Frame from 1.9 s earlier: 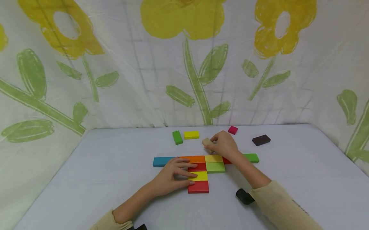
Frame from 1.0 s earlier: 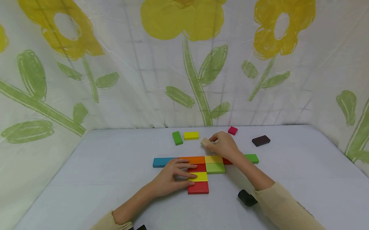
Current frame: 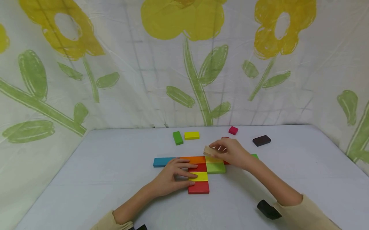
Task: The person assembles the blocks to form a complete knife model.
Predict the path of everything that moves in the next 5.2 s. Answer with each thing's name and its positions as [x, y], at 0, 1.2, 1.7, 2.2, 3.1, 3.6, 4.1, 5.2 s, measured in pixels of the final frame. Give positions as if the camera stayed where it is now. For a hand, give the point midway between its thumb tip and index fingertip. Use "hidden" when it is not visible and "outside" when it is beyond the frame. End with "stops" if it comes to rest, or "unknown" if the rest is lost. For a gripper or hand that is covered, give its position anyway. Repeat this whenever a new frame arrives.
natural wood rectangular block: [212, 152] [216, 174] [217, 176] stops
right hand: [209, 153] [211, 175] [211, 178] [211, 179] [210, 179] [211, 175] [212, 168] [191, 136]

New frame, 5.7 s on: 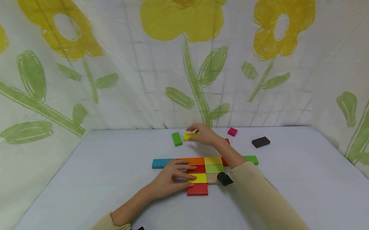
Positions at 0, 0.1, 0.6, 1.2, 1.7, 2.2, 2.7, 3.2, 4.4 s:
yellow rectangular block: [191, 137] [191, 137] [191, 137] [192, 137] [195, 139] [201, 144] [206, 149] [210, 158] [218, 186]
right hand: [185, 135] [185, 135] [186, 136] [188, 137] [191, 139] [197, 144] [201, 150] [204, 159] [212, 187]

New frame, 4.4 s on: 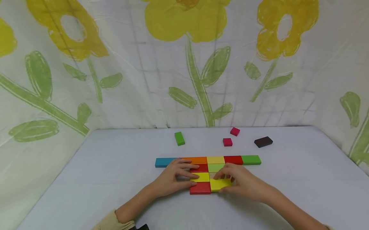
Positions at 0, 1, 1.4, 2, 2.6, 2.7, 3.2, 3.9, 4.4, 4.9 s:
right hand: [214, 186] [214, 189] [213, 188] [222, 175] [231, 152] [232, 149] [238, 136] [253, 134] [258, 141] [260, 144]

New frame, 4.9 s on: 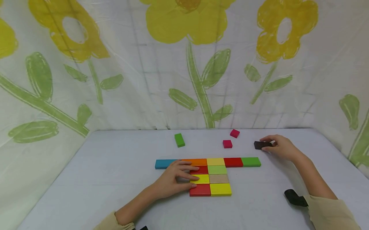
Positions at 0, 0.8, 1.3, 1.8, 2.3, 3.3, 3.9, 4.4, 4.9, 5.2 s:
dark brown rectangular block: [263, 145] [262, 145] [255, 145] [250, 146] [245, 154] [236, 167] stops
right hand: [260, 146] [258, 146] [251, 147] [246, 147] [240, 156] [231, 170] stops

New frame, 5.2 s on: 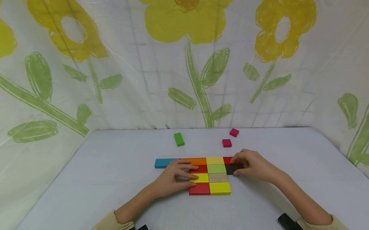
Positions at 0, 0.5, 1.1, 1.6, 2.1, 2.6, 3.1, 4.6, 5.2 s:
right hand: [230, 170] [230, 168] [227, 161] [214, 151] [200, 143] [187, 140] [179, 141] [178, 137] [179, 137]

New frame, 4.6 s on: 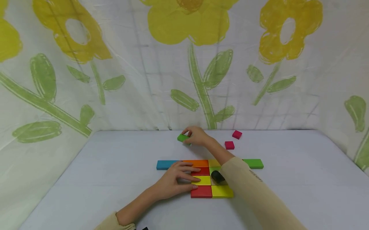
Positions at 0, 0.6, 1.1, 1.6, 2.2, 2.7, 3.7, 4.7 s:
green rectangular block: [184, 139] [185, 139] [187, 139] [193, 143] [200, 149] [208, 153] [227, 164] [240, 176]
right hand: [180, 139] [181, 139] [184, 139] [190, 143] [196, 149] [203, 153] [221, 165] [235, 177]

